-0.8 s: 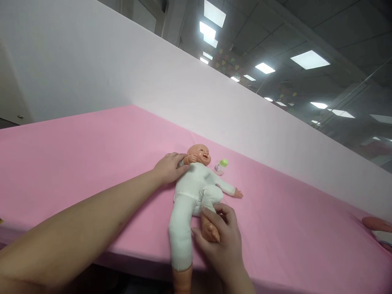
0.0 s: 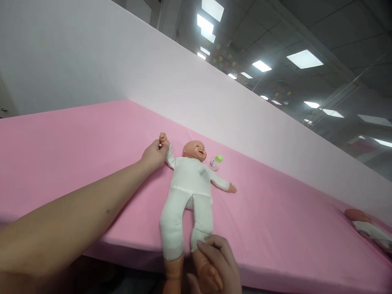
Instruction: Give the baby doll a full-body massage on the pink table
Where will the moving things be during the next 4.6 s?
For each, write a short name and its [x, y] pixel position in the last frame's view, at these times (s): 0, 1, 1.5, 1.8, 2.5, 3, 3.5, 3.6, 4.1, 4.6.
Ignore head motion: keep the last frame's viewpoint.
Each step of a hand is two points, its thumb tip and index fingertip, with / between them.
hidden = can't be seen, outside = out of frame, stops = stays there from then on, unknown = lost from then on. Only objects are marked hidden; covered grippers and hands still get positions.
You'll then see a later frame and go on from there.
right hand: [193, 269]/[200, 245] [205, 218]/[212, 203] [202, 266]/[209, 244] [207, 252]/[216, 231] [201, 207]/[208, 192] [206, 257]/[212, 233] [206, 250]/[213, 229] [207, 240]/[215, 220] [196, 209]/[202, 194] [207, 246]/[212, 225]

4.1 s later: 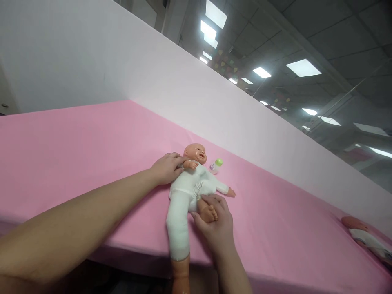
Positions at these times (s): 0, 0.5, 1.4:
left hand: [184, 168]/[190, 160] [171, 150]/[168, 152] [186, 168]/[192, 163]
right hand: [196, 212]/[202, 197] [207, 250]/[213, 229] [203, 220]/[210, 203]

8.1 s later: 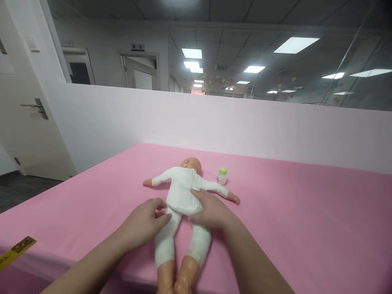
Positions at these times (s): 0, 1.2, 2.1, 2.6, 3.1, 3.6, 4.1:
baby doll in white suit: [185, 196] [189, 194] [190, 195] [190, 197] [189, 203] [189, 202] [190, 205]
right hand: [190, 213]/[187, 192] [197, 212]/[193, 215] [199, 203]/[200, 210] [200, 198]/[198, 196] [198, 202]/[196, 202] [197, 200]/[192, 196] [202, 194]/[197, 186]

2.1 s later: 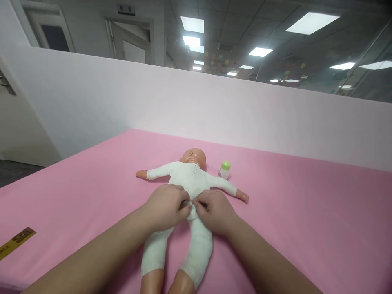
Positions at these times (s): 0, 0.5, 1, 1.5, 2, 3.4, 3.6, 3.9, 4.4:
baby doll in white suit: [189, 195] [189, 198] [188, 204] [187, 203] [189, 206] [189, 204] [189, 204] [189, 202] [190, 198]
right hand: [199, 204]/[201, 213] [201, 199]/[199, 197] [198, 204]/[196, 204] [197, 201]/[191, 196] [203, 194]/[197, 183] [195, 191]/[197, 174] [197, 189]/[200, 176] [204, 187]/[208, 179] unknown

